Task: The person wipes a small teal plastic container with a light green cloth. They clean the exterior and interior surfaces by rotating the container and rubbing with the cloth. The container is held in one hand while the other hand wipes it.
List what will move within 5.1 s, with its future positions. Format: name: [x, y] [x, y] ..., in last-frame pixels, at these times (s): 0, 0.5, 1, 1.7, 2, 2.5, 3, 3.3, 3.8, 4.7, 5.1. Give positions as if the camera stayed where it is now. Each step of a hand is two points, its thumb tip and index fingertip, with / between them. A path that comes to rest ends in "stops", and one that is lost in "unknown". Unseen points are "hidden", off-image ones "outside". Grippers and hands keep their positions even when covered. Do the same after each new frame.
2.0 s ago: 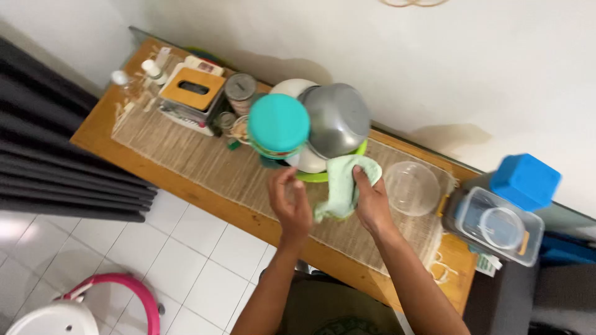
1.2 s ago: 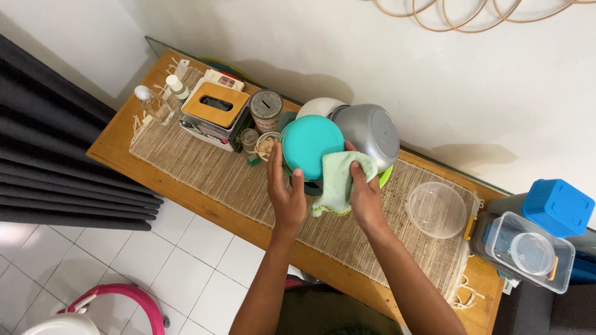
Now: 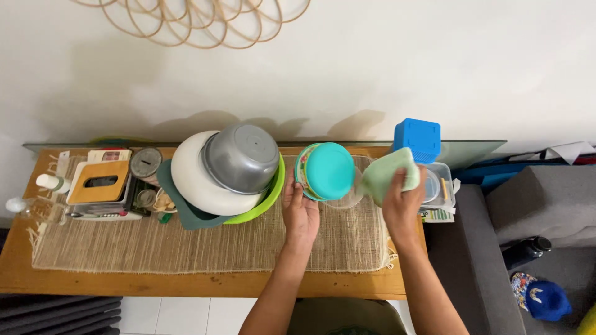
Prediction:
small teal plastic container: [326, 171] [332, 181] [341, 177] [334, 184] [331, 180] [332, 184] [335, 183] [340, 177] [333, 174] [324, 175] [332, 181]
light green cloth: [388, 174] [345, 165] [333, 174] [340, 174] [340, 179] [349, 179] [351, 176] [333, 179] [331, 181] [342, 175] [334, 177]
left hand: [298, 184]/[291, 170] [310, 187]/[304, 172] [309, 190]/[306, 178] [310, 191]/[306, 175] [304, 189]/[299, 174] [306, 192]/[302, 178] [308, 190]/[304, 175] [309, 186]/[308, 171] [306, 183]/[301, 168] [297, 186]/[292, 171] [309, 190]/[306, 174]
right hand: [401, 170]/[402, 169] [336, 185]/[326, 164] [329, 190]/[317, 180] [339, 172]/[327, 162] [327, 198]/[327, 173] [349, 185]/[342, 171] [357, 173]/[348, 163] [333, 189]/[320, 182] [334, 187]/[321, 175] [348, 170]/[333, 159] [338, 176]/[320, 170]

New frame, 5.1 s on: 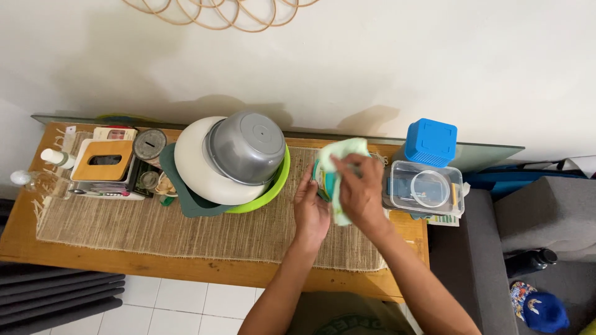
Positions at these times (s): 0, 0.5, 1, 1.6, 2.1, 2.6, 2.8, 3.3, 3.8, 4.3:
light green cloth: [342, 169] [335, 176] [335, 177] [332, 176] [334, 179] [345, 172] [339, 170] [331, 167] [333, 170] [344, 167]
right hand: [346, 168]/[328, 161] [342, 182]/[321, 177] [342, 187]/[323, 180] [332, 191]/[318, 184] [333, 189]/[323, 180] [343, 184]/[331, 174] [333, 180]/[321, 170] [315, 198]/[312, 171] [318, 197]/[314, 173] [332, 186]/[330, 161]

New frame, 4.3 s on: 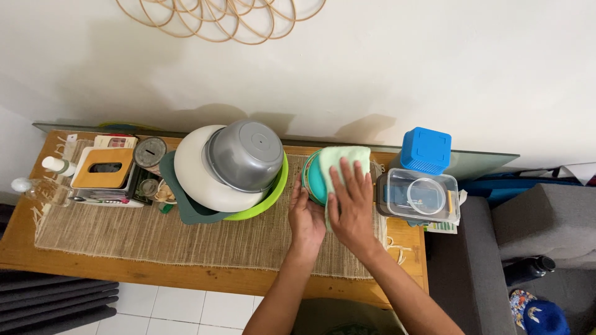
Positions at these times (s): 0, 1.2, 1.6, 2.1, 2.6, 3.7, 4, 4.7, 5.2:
light green cloth: [343, 174] [343, 186] [356, 173] [345, 176] [336, 179] [335, 179] [346, 178] stops
right hand: [330, 193]/[329, 168] [343, 193]/[331, 178] [352, 179]/[346, 160] [335, 181]/[328, 165] [329, 188]/[319, 177] [317, 206]/[310, 185] [330, 187]/[328, 162] [339, 188]/[338, 162] [327, 187]/[328, 161]

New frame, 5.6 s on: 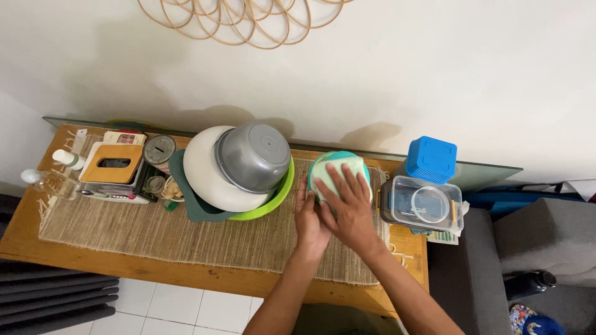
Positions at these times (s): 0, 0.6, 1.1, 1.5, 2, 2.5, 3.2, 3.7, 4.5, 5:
light green cloth: [338, 180] [335, 187] [335, 192] [355, 183] [354, 182] [352, 181] [352, 182] [350, 180] [335, 192] [347, 185]
right hand: [321, 200]/[314, 180] [328, 200]/[316, 188] [329, 202]/[320, 190] [352, 186]/[344, 171] [347, 186]/[341, 168] [343, 185]/[339, 168] [346, 184]/[340, 170] [348, 182]/[335, 171] [333, 195]/[322, 188] [348, 185]/[334, 176]

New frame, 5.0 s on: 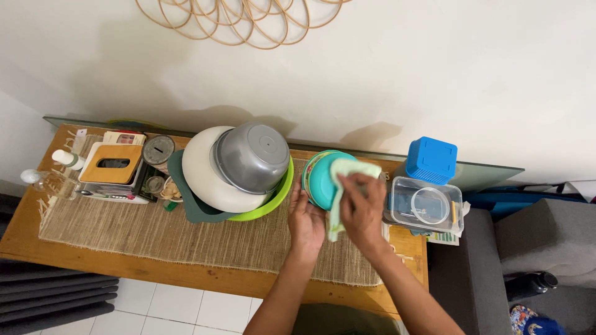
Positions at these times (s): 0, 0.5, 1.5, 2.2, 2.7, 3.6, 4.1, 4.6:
small teal plastic container: [332, 180] [334, 183] [339, 185] [338, 187] [342, 189] [337, 187] [343, 191] [339, 187]
light green cloth: [348, 186] [353, 182] [346, 185] [348, 186] [344, 188] [352, 192] [346, 196] [360, 197]
left hand: [305, 194]/[301, 179] [307, 193]/[303, 178] [313, 195]/[312, 177] [315, 194]/[309, 176] [315, 197]/[314, 177] [312, 195]/[307, 178] [322, 198]/[323, 182] [312, 192]/[312, 177]
right hand: [349, 186]/[335, 176] [353, 180]/[343, 170] [338, 188]/[326, 176] [329, 196]/[334, 166] [326, 198]/[323, 177] [350, 199]/[350, 174] [332, 195]/[325, 180] [376, 181]/[370, 167]

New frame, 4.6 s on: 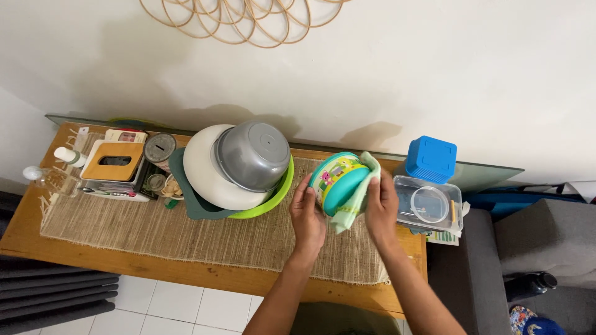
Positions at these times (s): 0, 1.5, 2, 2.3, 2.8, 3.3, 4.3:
small teal plastic container: [339, 183] [342, 195] [345, 200] [342, 196] [344, 198] [344, 192] [344, 191]
light green cloth: [360, 193] [364, 191] [341, 191] [363, 191] [353, 189] [370, 196] [370, 199]
left hand: [313, 188]/[312, 173] [323, 194]/[326, 183] [337, 199]/[340, 189] [324, 195]/[326, 184] [330, 196]/[333, 185] [315, 190]/[317, 179] [313, 190]/[316, 180]
right hand: [376, 177]/[370, 163] [374, 176]/[366, 170] [335, 199]/[330, 193] [371, 177]/[365, 170] [359, 186]/[353, 177] [380, 176]/[368, 170] [381, 176]/[372, 172]

